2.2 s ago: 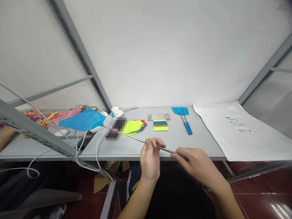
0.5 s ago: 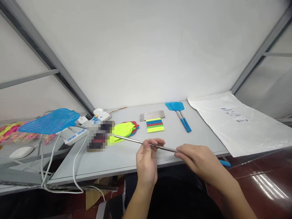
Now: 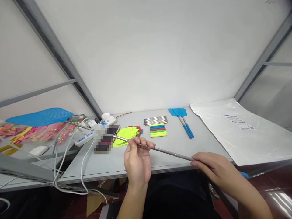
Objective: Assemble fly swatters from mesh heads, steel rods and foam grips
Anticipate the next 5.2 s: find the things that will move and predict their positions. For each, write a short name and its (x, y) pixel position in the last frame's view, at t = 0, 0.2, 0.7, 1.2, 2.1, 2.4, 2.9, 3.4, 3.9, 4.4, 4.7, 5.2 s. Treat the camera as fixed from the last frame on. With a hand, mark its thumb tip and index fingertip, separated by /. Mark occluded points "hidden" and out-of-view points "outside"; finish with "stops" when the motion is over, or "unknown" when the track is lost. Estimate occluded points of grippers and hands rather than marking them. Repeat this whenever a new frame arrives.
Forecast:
blue telescopic fly swatter: (128, 141) (127, 136) (117, 135) (132, 120) (138, 118) (142, 120) (137, 112) (132, 122) (135, 123) (140, 124) (133, 126) (143, 134)
left hand: (131, 140)/(140, 143) (132, 138)/(144, 141) (140, 139)/(149, 146) (157, 131)/(164, 136) (152, 119)/(156, 123) (156, 123)/(160, 125) (174, 132)/(182, 136) (152, 126)/(150, 138) (157, 128)/(152, 142) (171, 134)/(166, 147) (150, 128)/(149, 140) (115, 120)/(124, 128)
right hand: (193, 162)/(195, 168) (192, 161)/(191, 165) (180, 159)/(180, 163) (182, 154)/(181, 158) (194, 147)/(194, 148) (193, 148)/(193, 147) (185, 147)/(184, 147) (191, 149)/(189, 148) (193, 150)/(192, 149) (188, 149)/(187, 148) (190, 150)/(188, 149) (188, 152)/(186, 150)

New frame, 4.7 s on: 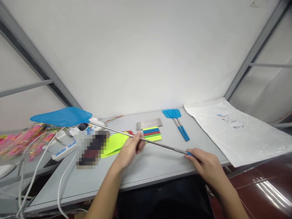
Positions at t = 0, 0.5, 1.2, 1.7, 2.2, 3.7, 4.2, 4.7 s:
blue telescopic fly swatter: (123, 133) (135, 141) (143, 139) (149, 147) (153, 152) (183, 123) (181, 120) (181, 120)
left hand: (143, 135)/(142, 150) (100, 128)/(112, 136) (135, 129)/(144, 140) (114, 135)/(122, 128) (142, 142)/(152, 136) unknown
right hand: (188, 155)/(186, 154) (185, 158)/(183, 156) (182, 158)/(180, 156) (186, 158)/(183, 155) (167, 160)/(165, 160) (184, 122)/(186, 127) (183, 121)/(185, 124) (141, 118)/(143, 120)

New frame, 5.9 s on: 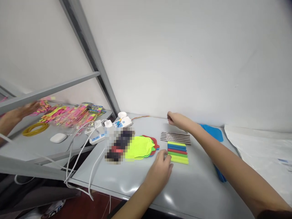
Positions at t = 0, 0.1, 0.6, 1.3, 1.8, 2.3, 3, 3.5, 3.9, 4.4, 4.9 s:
telescopic steel rod: (171, 121) (175, 125) (214, 160) (229, 178) (217, 174) (205, 169) (200, 167) (199, 166) (206, 167) (190, 155) (150, 169)
neon yellow foam grip: (178, 161) (178, 161) (178, 168) (186, 172) (184, 171) (186, 171) (186, 172) (187, 170) (192, 172) (180, 164) (147, 186)
left hand: (170, 166)/(173, 161) (170, 165)/(172, 161) (173, 171)/(176, 168) (197, 177)/(202, 174) (197, 174)/(201, 172) (196, 173)/(200, 173) (192, 173)/(199, 171) (193, 174)/(200, 170) (197, 177)/(198, 174) (172, 177)/(167, 185) (146, 161)/(152, 169)
right hand: (168, 121)/(168, 119) (176, 116)/(175, 115) (232, 150)/(222, 157) (274, 172)/(259, 190) (260, 167)/(252, 188) (214, 159)/(210, 167) (204, 150)/(201, 161) (199, 153)/(197, 163) (218, 147)/(213, 158) (197, 129)/(197, 139) (146, 138)/(144, 146)

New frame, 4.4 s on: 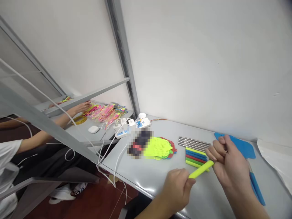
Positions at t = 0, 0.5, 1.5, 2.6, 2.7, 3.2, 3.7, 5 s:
telescopic steel rod: (213, 162) (168, 168) (174, 170) (196, 170) (196, 170) (195, 173) (194, 165) (198, 163)
neon yellow foam grip: (200, 170) (165, 183) (173, 187) (191, 184) (191, 186) (190, 193) (186, 181) (190, 179)
neon yellow mesh head: (158, 147) (158, 147) (200, 119) (211, 129) (210, 128) (211, 129) (212, 130) (216, 135)
left hand: (192, 180)/(186, 186) (167, 159)/(172, 168) (176, 154)/(182, 159) (201, 160)/(206, 165) (201, 160)/(207, 168) (199, 159)/(206, 169) (201, 159)/(203, 164) (207, 159)/(208, 168)
right hand: (224, 135)/(223, 145) (169, 137)/(166, 144) (210, 124)/(201, 124) (227, 136)/(217, 140) (227, 136)/(215, 137) (226, 136)/(214, 134) (211, 141)/(212, 135) (214, 146)/(214, 141)

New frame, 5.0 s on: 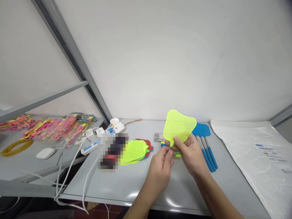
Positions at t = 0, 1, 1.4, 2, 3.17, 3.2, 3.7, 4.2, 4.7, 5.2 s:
telescopic steel rod: (166, 158) (160, 155) (158, 161) (165, 162) (155, 154) (155, 154) (151, 151) (145, 147) (148, 146) (151, 150)
neon yellow foam grip: (161, 175) (173, 164) (169, 172) (175, 173) (176, 171) (177, 171) (183, 174) (185, 176) (190, 174) (200, 177)
neon yellow mesh head: (178, 127) (132, 136) (132, 138) (146, 141) (120, 123) (119, 123) (93, 110) (72, 97) (71, 99) (73, 108)
left hand: (172, 151)/(174, 159) (144, 142)/(152, 137) (140, 141)/(147, 137) (156, 149)/(167, 151) (152, 149)/(161, 157) (152, 148)/(159, 157) (138, 138)/(147, 143) (132, 134)/(139, 143) (129, 132)/(139, 136) (124, 132)/(132, 140)
right hand: (175, 138)/(176, 133) (171, 165)/(168, 162) (167, 173)/(163, 176) (163, 165)/(158, 167) (163, 163)/(160, 166) (163, 163)/(161, 168) (166, 164)/(174, 175) (168, 166)/(177, 177) (174, 164)/(180, 175) (182, 169)/(188, 179)

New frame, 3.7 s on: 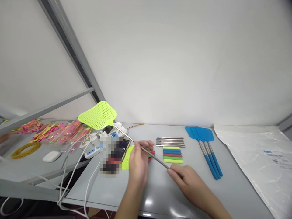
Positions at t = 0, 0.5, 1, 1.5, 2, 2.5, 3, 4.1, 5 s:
telescopic steel rod: (153, 156) (147, 152) (149, 151) (152, 154) (155, 149) (150, 135) (154, 132) (136, 133) (158, 151)
neon yellow foam grip: (185, 181) (187, 183) (192, 181) (204, 185) (211, 180) (211, 163) (215, 160) (214, 178) (190, 174)
neon yellow mesh head: (99, 116) (81, 103) (80, 105) (81, 113) (82, 110) (79, 97) (88, 92) (61, 89) (112, 120)
left hand: (140, 142)/(148, 148) (134, 138)/(140, 147) (131, 136)/(141, 141) (127, 136)/(134, 144) (117, 127)/(127, 131) (153, 131)/(160, 139) (158, 130)/(167, 135) (135, 128)/(143, 137) (156, 147)/(166, 151)
right hand: (168, 170)/(176, 182) (170, 172)/(178, 183) (175, 170)/(183, 181) (184, 176)/(191, 186) (191, 171)/(200, 182) (193, 157)/(199, 164) (197, 154)/(203, 160) (204, 172)/(208, 180) (183, 171)/(185, 177)

